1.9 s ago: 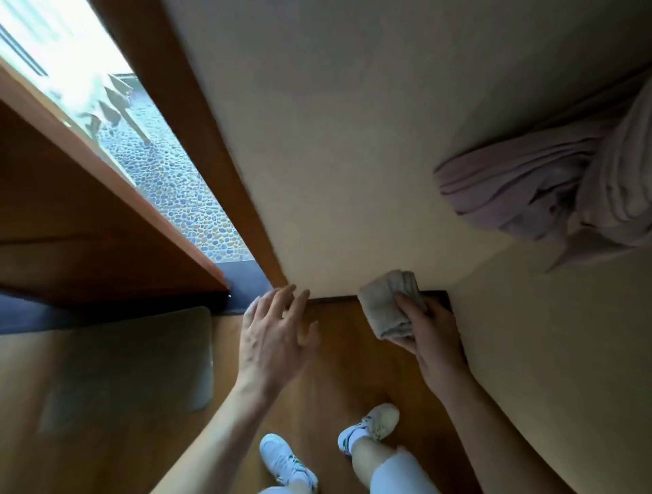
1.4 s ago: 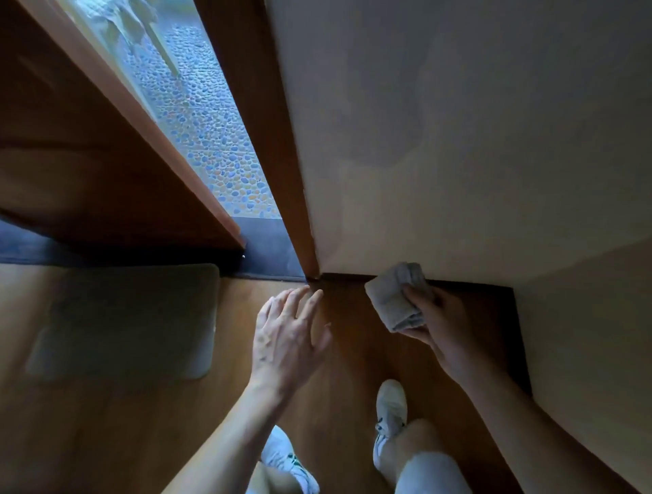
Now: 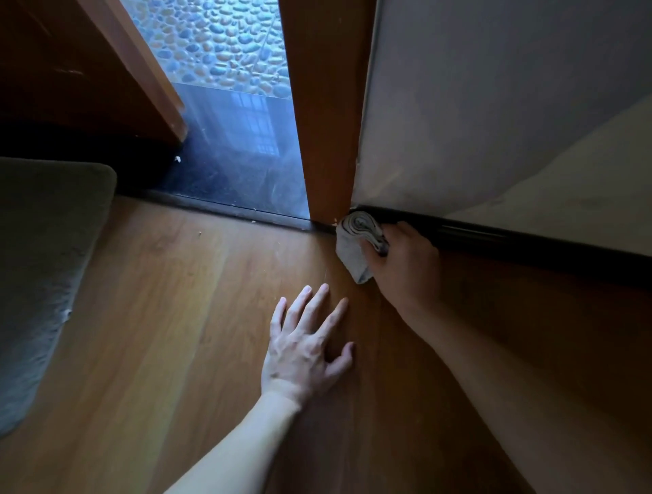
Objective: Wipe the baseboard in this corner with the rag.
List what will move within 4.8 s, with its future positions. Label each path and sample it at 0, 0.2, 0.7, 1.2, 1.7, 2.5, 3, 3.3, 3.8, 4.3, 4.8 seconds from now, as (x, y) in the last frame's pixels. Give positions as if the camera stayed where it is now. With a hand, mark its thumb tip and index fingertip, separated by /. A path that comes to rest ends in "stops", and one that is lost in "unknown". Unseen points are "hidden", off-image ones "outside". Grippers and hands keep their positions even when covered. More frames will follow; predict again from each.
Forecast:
folded gray rag: (358, 242) (367, 245) (360, 243) (373, 245) (420, 256) (396, 250) (394, 250) (387, 249) (432, 257) (438, 258) (475, 265)
left hand: (347, 344)/(341, 302) (348, 343)/(340, 301) (347, 343)/(341, 301) (349, 344)/(343, 302) (349, 344)/(342, 302) (349, 343)/(343, 302) (348, 343)/(343, 302) (348, 341)/(344, 302) (379, 339)/(367, 296) (381, 341)/(367, 298) (413, 340)/(401, 294)
right hand: (364, 242)/(380, 242) (376, 243)/(391, 249) (366, 240)/(382, 242) (383, 244)/(396, 247) (432, 252)/(442, 258) (403, 248)/(416, 250) (405, 246)/(418, 252) (398, 246)/(410, 250) (446, 254)/(454, 260) (452, 256)/(460, 263) (491, 264)/(497, 274)

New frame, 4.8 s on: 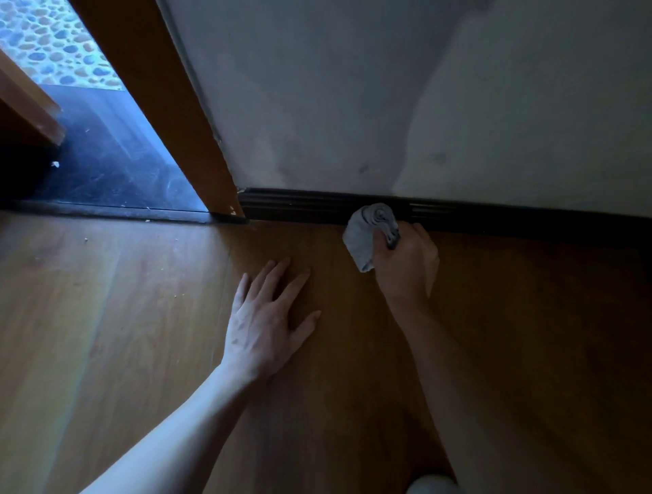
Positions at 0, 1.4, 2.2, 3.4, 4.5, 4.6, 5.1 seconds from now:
folded gray rag: (368, 233) (433, 237) (409, 235) (457, 238) (490, 241) (485, 241) (508, 242)
left hand: (315, 312)/(304, 271) (328, 313)/(314, 277) (330, 313)/(314, 279) (374, 319)/(367, 281) (417, 308)/(408, 274) (419, 308)/(410, 274) (425, 306)/(415, 271)
right hand: (380, 231)/(388, 239) (447, 238)/(455, 246) (422, 238)/(427, 244) (472, 240)/(473, 249) (506, 244)/(512, 250) (499, 243)/(505, 245) (525, 246)/(527, 256)

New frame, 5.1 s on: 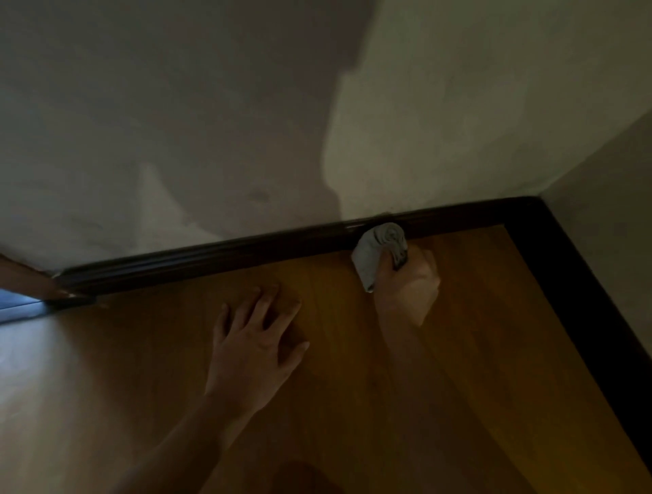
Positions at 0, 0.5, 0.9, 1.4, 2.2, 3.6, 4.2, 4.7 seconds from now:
folded gray rag: (376, 253) (342, 259) (417, 244) (414, 246) (372, 253) (418, 245) (427, 243) (482, 235)
left hand: (305, 344)/(295, 305) (302, 352)/(292, 312) (306, 350)/(295, 313) (305, 350)/(297, 310) (310, 345)/(300, 309) (342, 326)/(336, 292) (353, 325)/(345, 292) (399, 320)/(393, 286)
right hand: (391, 253)/(396, 263) (354, 257)/(359, 261) (436, 245)/(439, 250) (431, 246)/(433, 253) (383, 252)/(388, 255) (434, 246)/(435, 260) (442, 246)/(442, 261) (501, 233)/(497, 247)

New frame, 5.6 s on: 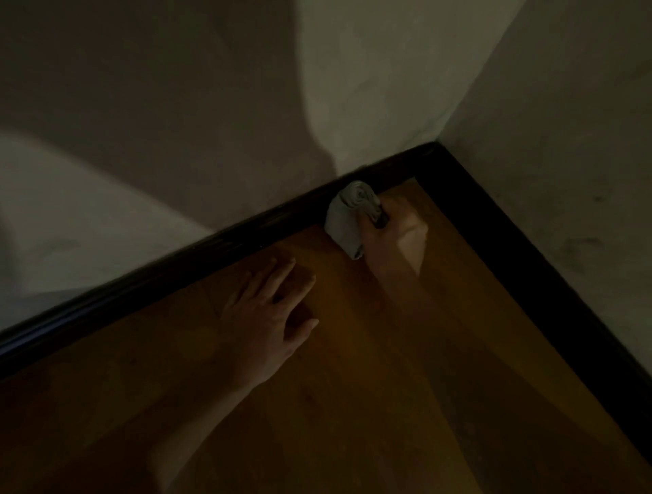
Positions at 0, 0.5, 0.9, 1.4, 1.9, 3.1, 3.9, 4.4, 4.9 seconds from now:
folded gray rag: (350, 215) (345, 218) (414, 183) (410, 179) (385, 195) (441, 199) (473, 247) (467, 231) (485, 250)
left hand: (317, 321)/(309, 279) (316, 321)/(309, 281) (315, 320)/(310, 280) (315, 320)/(312, 279) (314, 318)/(312, 277) (356, 304)/(377, 271) stops
right hand: (366, 210)/(369, 224) (360, 212)/(367, 230) (430, 181)/(424, 199) (421, 176)/(421, 186) (395, 192)/(396, 211) (454, 203)/(454, 225) (490, 255)/(496, 279) (482, 241)/(484, 261) (496, 257)/(493, 280)

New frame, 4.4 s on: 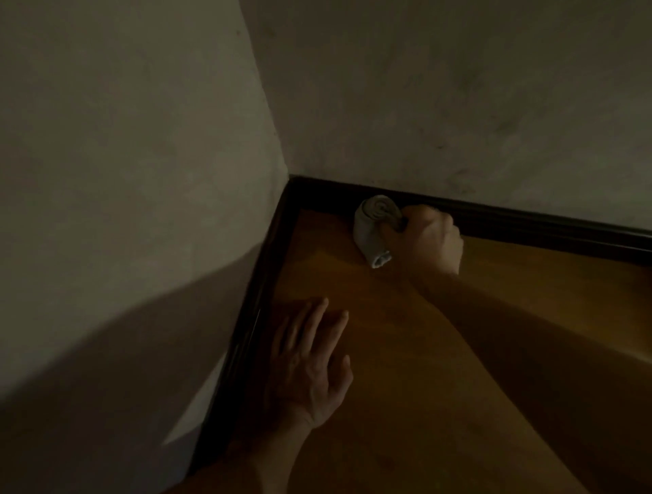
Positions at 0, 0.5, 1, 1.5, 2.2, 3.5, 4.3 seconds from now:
folded gray rag: (374, 227) (398, 232) (337, 220) (409, 234) (410, 233) (459, 240) (415, 232)
left hand: (346, 358)/(343, 315) (346, 357)/(344, 313) (345, 360)/(343, 314) (344, 357)/(344, 315) (345, 358)/(345, 314) (403, 344)/(398, 303) (399, 344)/(399, 303)
right hand: (390, 225)/(405, 240) (410, 232)/(422, 249) (349, 217)/(360, 231) (423, 232)/(437, 250) (424, 233)/(435, 250) (474, 237)/(487, 253) (424, 229)/(437, 240)

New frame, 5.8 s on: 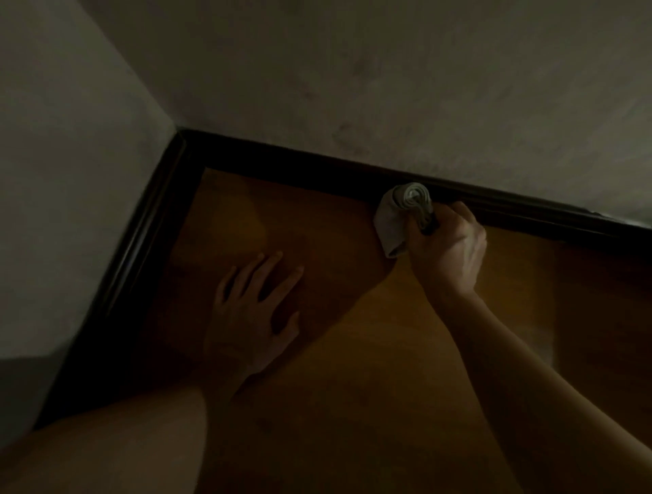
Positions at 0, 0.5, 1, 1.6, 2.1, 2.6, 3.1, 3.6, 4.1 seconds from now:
folded gray rag: (400, 215) (397, 213) (446, 224) (478, 230) (417, 216) (465, 228) (501, 233) (467, 226) (552, 244)
left hand: (296, 312)/(297, 267) (299, 308)/(297, 267) (379, 318)/(375, 277) (380, 320)/(376, 278) (380, 319)/(376, 278) (406, 316)/(398, 278) (427, 324)/(416, 284) (427, 324)/(413, 286) (442, 320)/(430, 270)
right hand: (416, 212)/(429, 230) (413, 211)/(424, 228) (466, 222)/(471, 236) (500, 229)/(502, 243) (434, 212)/(438, 220) (484, 227)/(489, 236) (521, 232)/(523, 241) (484, 225)/(486, 228) (578, 246)/(577, 254)

